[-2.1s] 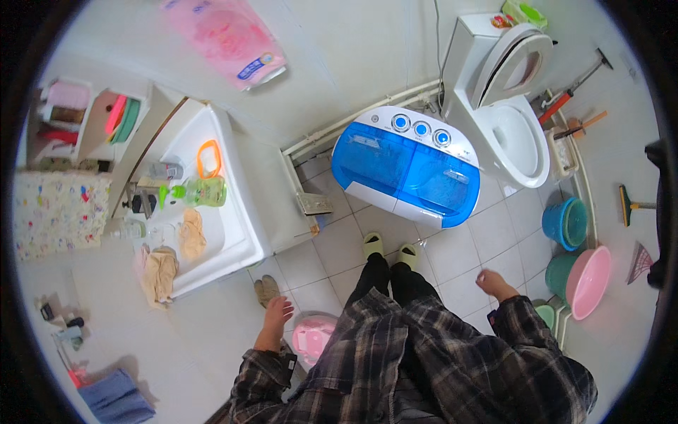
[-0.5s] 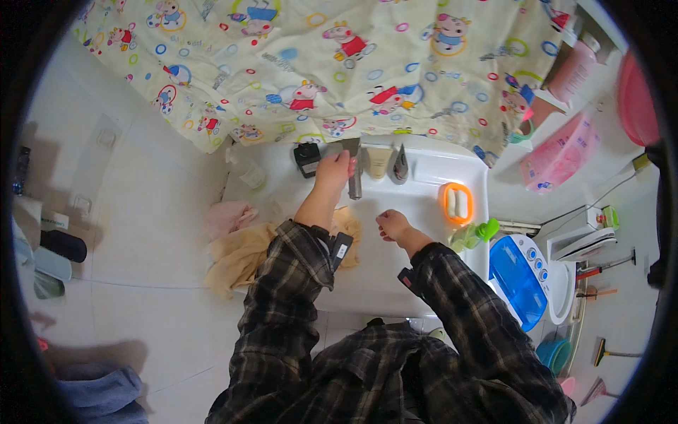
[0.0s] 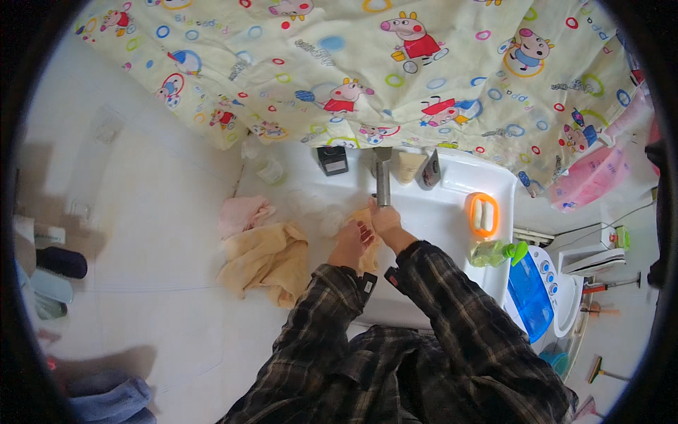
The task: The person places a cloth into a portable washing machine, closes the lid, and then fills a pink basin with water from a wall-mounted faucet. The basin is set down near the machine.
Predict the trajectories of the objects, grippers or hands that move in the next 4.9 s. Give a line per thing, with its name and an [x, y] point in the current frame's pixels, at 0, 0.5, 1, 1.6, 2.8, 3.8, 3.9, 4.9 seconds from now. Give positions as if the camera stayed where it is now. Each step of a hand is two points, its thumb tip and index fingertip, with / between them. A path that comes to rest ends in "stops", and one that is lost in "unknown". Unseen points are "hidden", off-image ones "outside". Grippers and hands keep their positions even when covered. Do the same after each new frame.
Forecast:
blue spin-tub lid: [535, 314] [535, 314] [535, 314] [535, 314] [535, 314] [535, 314] [535, 314] [559, 302]
left hand: [354, 217]/[361, 222] [388, 208]/[389, 210] [391, 236]/[396, 236] [414, 272]/[409, 264] [440, 309]/[438, 298] [485, 329]/[481, 323] [484, 327]/[480, 321] [462, 353]/[453, 348]
right hand: [370, 204]/[377, 213] [387, 152]/[396, 160] [399, 226]/[407, 222] [411, 261]/[412, 257] [502, 401]/[508, 398] [520, 373]/[524, 369] [524, 360]/[527, 357] [567, 299]/[571, 299]

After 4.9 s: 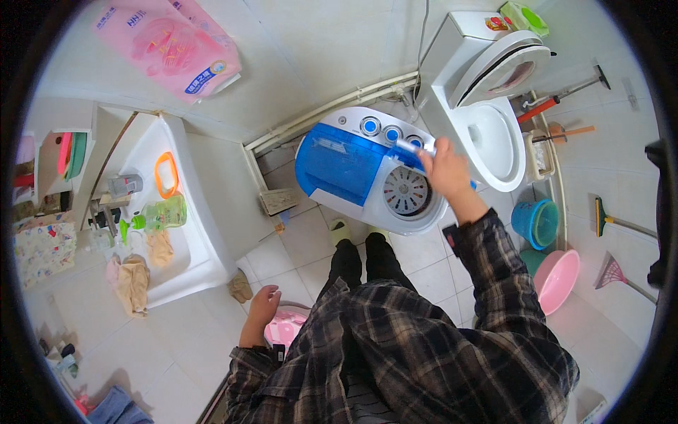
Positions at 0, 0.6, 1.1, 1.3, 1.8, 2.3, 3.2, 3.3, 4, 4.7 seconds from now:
white perforated plastic disc: [406, 191] [406, 191] [406, 191] [406, 191] [405, 191] [380, 215] [304, 269] stops
white cloth: hidden hidden hidden hidden hidden [397, 178] hidden hidden [406, 212] [401, 206]
left hand: [278, 293]/[275, 288] [275, 302]/[273, 298] [290, 278]/[287, 274] [291, 285]/[288, 281] [303, 289]/[300, 287] [342, 237]/[349, 242] [297, 285]/[297, 284] stops
right hand: [421, 157]/[437, 151] [402, 206]/[406, 203] [426, 211]/[428, 208] [408, 206]/[408, 200] [396, 205]/[402, 197] [373, 238]/[384, 227] [396, 183]/[401, 177] [399, 184]/[406, 177] [407, 197]/[409, 185] [390, 193]/[397, 175]

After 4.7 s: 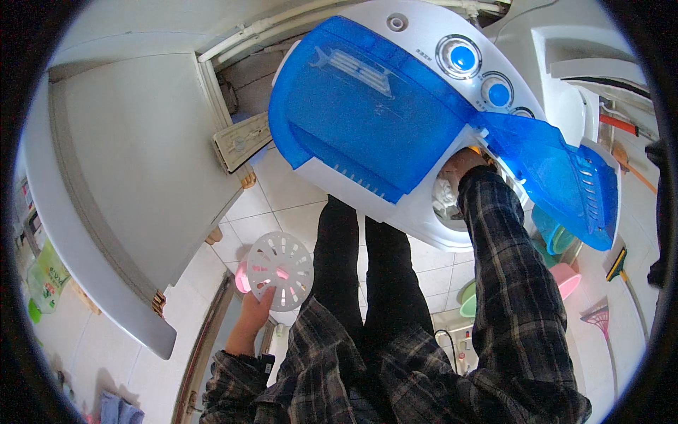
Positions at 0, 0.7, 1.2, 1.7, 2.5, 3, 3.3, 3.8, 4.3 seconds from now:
white perforated plastic disc: [280, 271] [282, 266] [284, 263] [286, 262] [282, 257] [283, 252] [287, 249] [283, 251] [281, 247]
white cloth: [446, 195] [458, 187] [458, 184] [456, 189] [450, 197] [450, 201] [452, 187] [450, 192] [461, 182]
left hand: [271, 289]/[272, 284] [273, 284]/[273, 278] [276, 281]/[274, 274] [279, 281]/[281, 276] [273, 277]/[275, 271] [276, 268]/[277, 265] [279, 268]/[279, 261] [276, 272]/[276, 266] [276, 266]/[275, 260]
right hand: [435, 169]/[450, 140] [458, 186]/[472, 163] [465, 196]/[482, 174] [472, 200]/[477, 186] [446, 172]/[449, 158] [475, 218]/[470, 197] [474, 184]/[468, 169] [456, 181]/[457, 168] [473, 221]/[478, 208]

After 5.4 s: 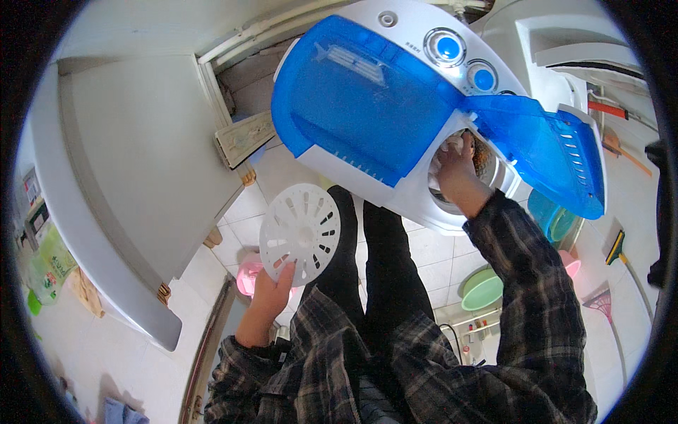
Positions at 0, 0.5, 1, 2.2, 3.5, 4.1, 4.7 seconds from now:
blue spin-tub lid: [538, 152] [538, 152] [538, 152] [538, 152] [545, 156] [467, 184] [466, 177]
white perforated plastic disc: [300, 234] [395, 212] [466, 170] hidden [461, 162] hidden hidden
white cloth: [446, 160] [487, 149] [487, 149] hidden hidden hidden hidden
left hand: [290, 265]/[291, 254] [367, 251]/[364, 234] [320, 162]/[293, 137] [311, 110]/[274, 98] [301, 103]/[268, 94] stops
right hand: [443, 174]/[440, 161] [392, 238]/[408, 221] [461, 188]/[461, 190] [434, 150]/[430, 144] [574, 211]/[554, 210] [482, 226]/[493, 231] [497, 213]/[492, 219]

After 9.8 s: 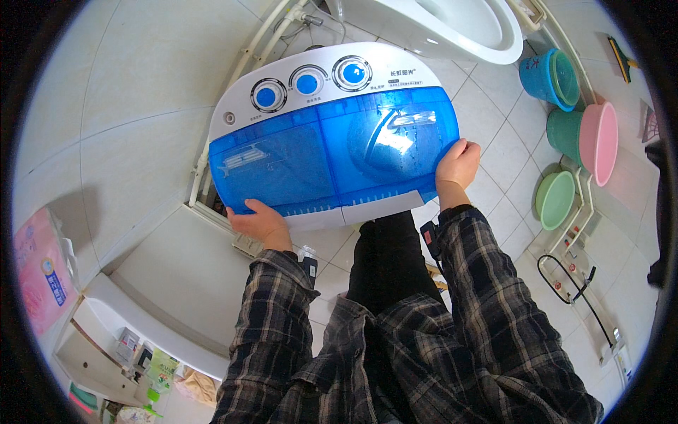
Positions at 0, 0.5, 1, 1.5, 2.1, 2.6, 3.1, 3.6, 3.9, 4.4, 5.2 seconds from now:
blue spin-tub lid: [390, 149] [390, 149] [393, 151] [398, 155] [402, 83] stops
white perforated plastic disc: hidden hidden hidden hidden [356, 144] [390, 132] [379, 142] [272, 166] [275, 145] [269, 138] [269, 138]
white cloth: hidden hidden hidden hidden hidden hidden [272, 162] [272, 162] [272, 162] [272, 162] [372, 150]
right hand: [464, 138]/[463, 145] [463, 139]/[464, 146] [415, 206]/[416, 190] [402, 219]/[385, 210] [431, 159]/[428, 146] [380, 152]/[381, 140] [386, 178]/[385, 130] [298, 204]/[274, 194] [294, 184]/[271, 175] [315, 186]/[296, 161] [373, 124]/[369, 113]

